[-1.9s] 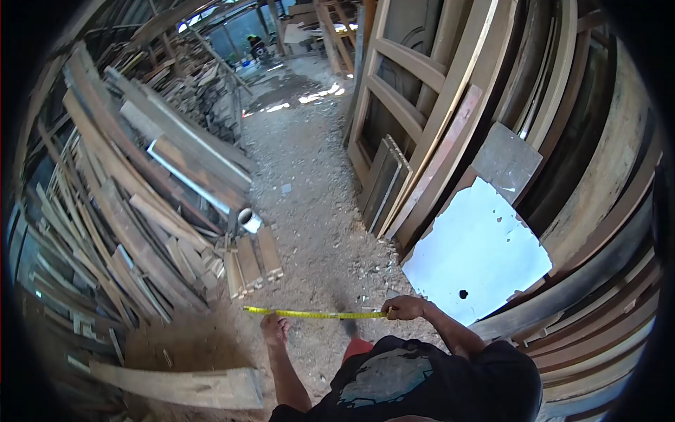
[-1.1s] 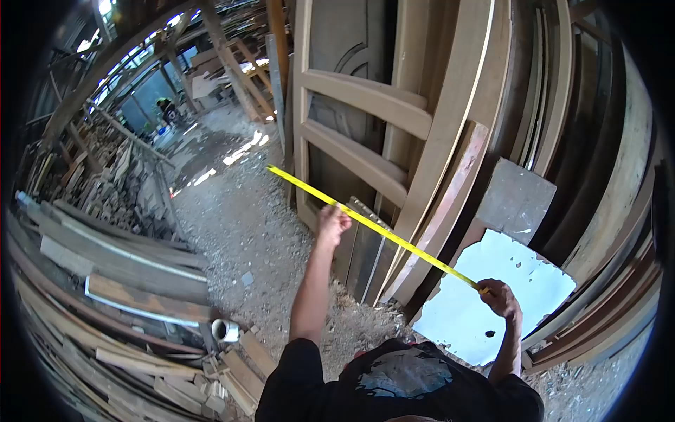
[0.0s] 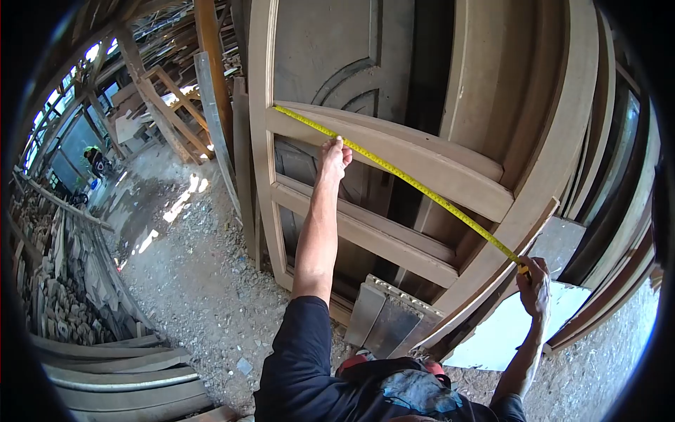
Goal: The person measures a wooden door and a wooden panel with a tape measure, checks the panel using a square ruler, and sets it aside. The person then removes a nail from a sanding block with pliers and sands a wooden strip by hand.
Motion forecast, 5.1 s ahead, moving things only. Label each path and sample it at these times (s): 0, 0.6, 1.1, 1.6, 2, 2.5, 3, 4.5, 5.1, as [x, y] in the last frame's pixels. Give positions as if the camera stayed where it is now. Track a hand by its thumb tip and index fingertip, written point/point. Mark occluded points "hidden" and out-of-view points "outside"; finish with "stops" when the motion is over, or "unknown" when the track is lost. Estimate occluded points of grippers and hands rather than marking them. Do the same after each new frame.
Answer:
yellow tape measure: [523, 268] [517, 246] [538, 225] [538, 220] [538, 218] [534, 217] [530, 222] [527, 227] [519, 222]
left hand: [337, 134]/[341, 140] [332, 129]/[334, 134] [328, 119]/[331, 124] [329, 115]/[332, 122] [332, 115]/[335, 122] [331, 118]/[336, 124] [330, 121]/[331, 127] [317, 122]/[317, 129] [306, 123]/[280, 120]
right hand: [524, 276]/[523, 259] [517, 253]/[516, 238] [538, 232]/[541, 213] [539, 228]/[541, 210] [539, 224]/[541, 209] [535, 224]/[535, 208] [531, 229]/[531, 213] [527, 236]/[527, 221] [522, 232]/[521, 217]

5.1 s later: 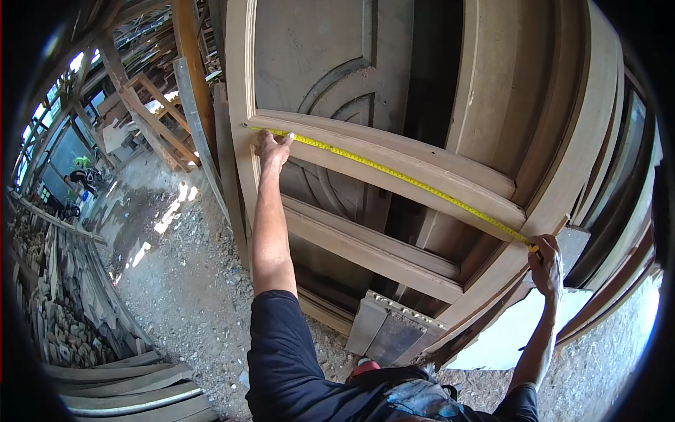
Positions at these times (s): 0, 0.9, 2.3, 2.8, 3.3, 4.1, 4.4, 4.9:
yellow tape measure: [534, 249] [535, 251] [540, 246] [540, 245] [540, 245] [504, 278] [442, 337] [486, 299]
left hand: [293, 134]/[264, 132] [265, 127]/[252, 127] [269, 126]/[253, 127] [269, 126]/[254, 126] [270, 126]/[251, 126] [281, 151]/[283, 156] [379, 242]/[383, 235] [484, 289]/[479, 288]
right hand: [534, 257]/[533, 240] [532, 257]/[537, 240] [529, 256]/[537, 239] [529, 254]/[538, 239] [529, 255]/[538, 239] [502, 283]/[500, 272] [440, 340]/[438, 330] [485, 304]/[486, 292]

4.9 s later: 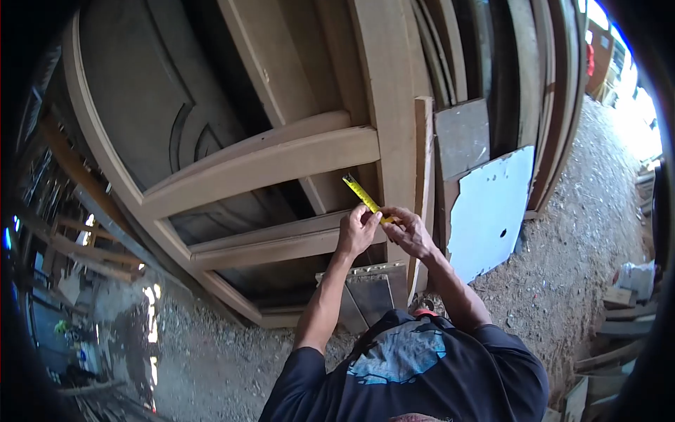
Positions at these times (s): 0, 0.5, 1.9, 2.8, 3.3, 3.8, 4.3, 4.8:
yellow tape measure: [386, 219] [416, 266] [380, 174] [388, 161] stops
left hand: [378, 213]/[374, 215] [273, 70]/[273, 79] outside outside outside outside stops
right hand: [385, 225]/[382, 214] [410, 277]/[404, 268] [376, 177]/[377, 166] [384, 166]/[384, 155] [384, 165]/[383, 155] [377, 165]/[385, 154] stops

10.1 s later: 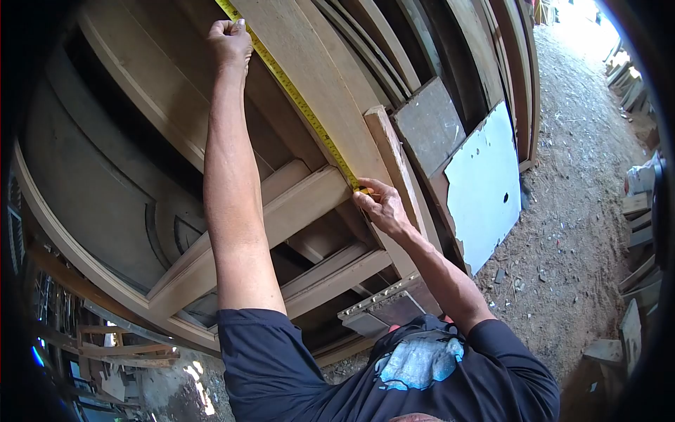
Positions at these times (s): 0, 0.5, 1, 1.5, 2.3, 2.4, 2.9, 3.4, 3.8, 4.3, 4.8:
yellow tape measure: [363, 192] [364, 193] [364, 192] [364, 192] [364, 192] [364, 192] [363, 192] [362, 192] [363, 193] [365, 200] [434, 306]
left hand: [241, 16]/[239, 26] [245, 19]/[241, 27] [243, 18]/[240, 27] [244, 18]/[240, 27] [241, 16]/[239, 26] [241, 16]/[239, 26] [244, 18]/[240, 27] [244, 19]/[242, 27] [244, 19]/[241, 27] [256, 34]/[253, 44] [339, 205]/[329, 165]

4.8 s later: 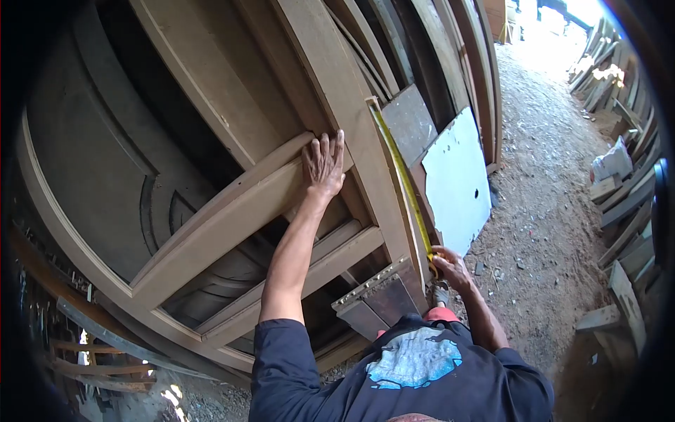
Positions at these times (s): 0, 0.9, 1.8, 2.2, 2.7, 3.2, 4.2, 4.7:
yellow tape measure: [433, 264] [503, 264] [549, 211] [549, 200] [568, 179] [587, 157] [603, 150] [610, 122]
left hand: [342, 174]/[338, 132] [343, 151]/[327, 137] [314, 167]/[293, 151] [415, 167]/[401, 159] [538, 171]/[535, 172] [541, 150]/[540, 151] [573, 114]/[571, 116] [582, 112]/[581, 114]
right hand: [434, 257]/[431, 250] [504, 257]/[499, 253] [549, 204]/[546, 204] [549, 191]/[546, 193] [568, 173]/[566, 175] [587, 151]/[586, 154] [602, 146]/[602, 149] [610, 119]/[609, 121]

